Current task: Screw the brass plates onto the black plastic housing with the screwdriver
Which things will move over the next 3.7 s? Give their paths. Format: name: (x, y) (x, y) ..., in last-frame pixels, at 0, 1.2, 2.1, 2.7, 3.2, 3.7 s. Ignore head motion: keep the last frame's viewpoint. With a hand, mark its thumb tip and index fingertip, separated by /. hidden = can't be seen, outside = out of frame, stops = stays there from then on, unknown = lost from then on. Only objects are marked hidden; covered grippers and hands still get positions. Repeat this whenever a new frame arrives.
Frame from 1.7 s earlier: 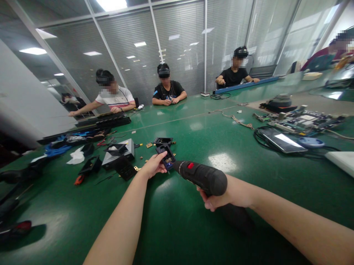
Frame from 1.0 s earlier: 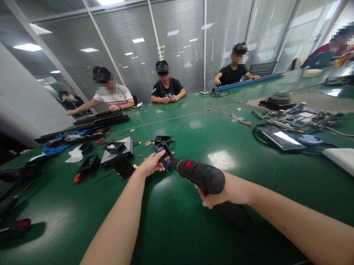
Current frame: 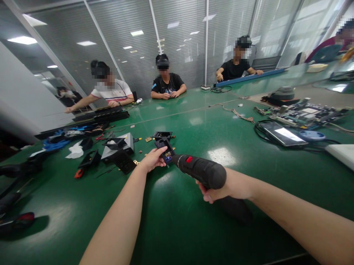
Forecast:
right hand: (201, 207)/(201, 191) (202, 207)/(201, 192) (201, 207)/(202, 191) (201, 207)/(202, 191) (201, 206)/(199, 189) (201, 206)/(194, 188)

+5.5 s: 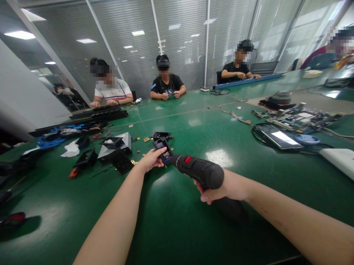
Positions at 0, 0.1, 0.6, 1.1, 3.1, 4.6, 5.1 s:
black cordless screwdriver: (200, 172) (200, 171) (200, 172) (200, 171) (200, 172) (196, 190) (202, 181)
right hand: (199, 207)/(199, 191) (199, 207)/(199, 191) (199, 209)/(198, 191) (198, 208)/(197, 191) (198, 208)/(197, 191) (201, 233)/(198, 200) (207, 235)/(201, 207)

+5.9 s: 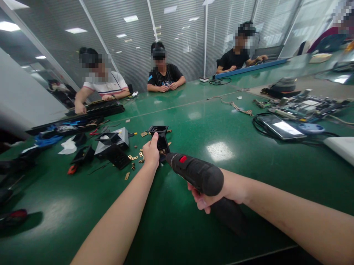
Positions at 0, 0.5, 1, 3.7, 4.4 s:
right hand: (198, 218)/(195, 197) (200, 220)/(196, 198) (196, 224)/(200, 199) (204, 224)/(190, 194) (207, 226)/(190, 194)

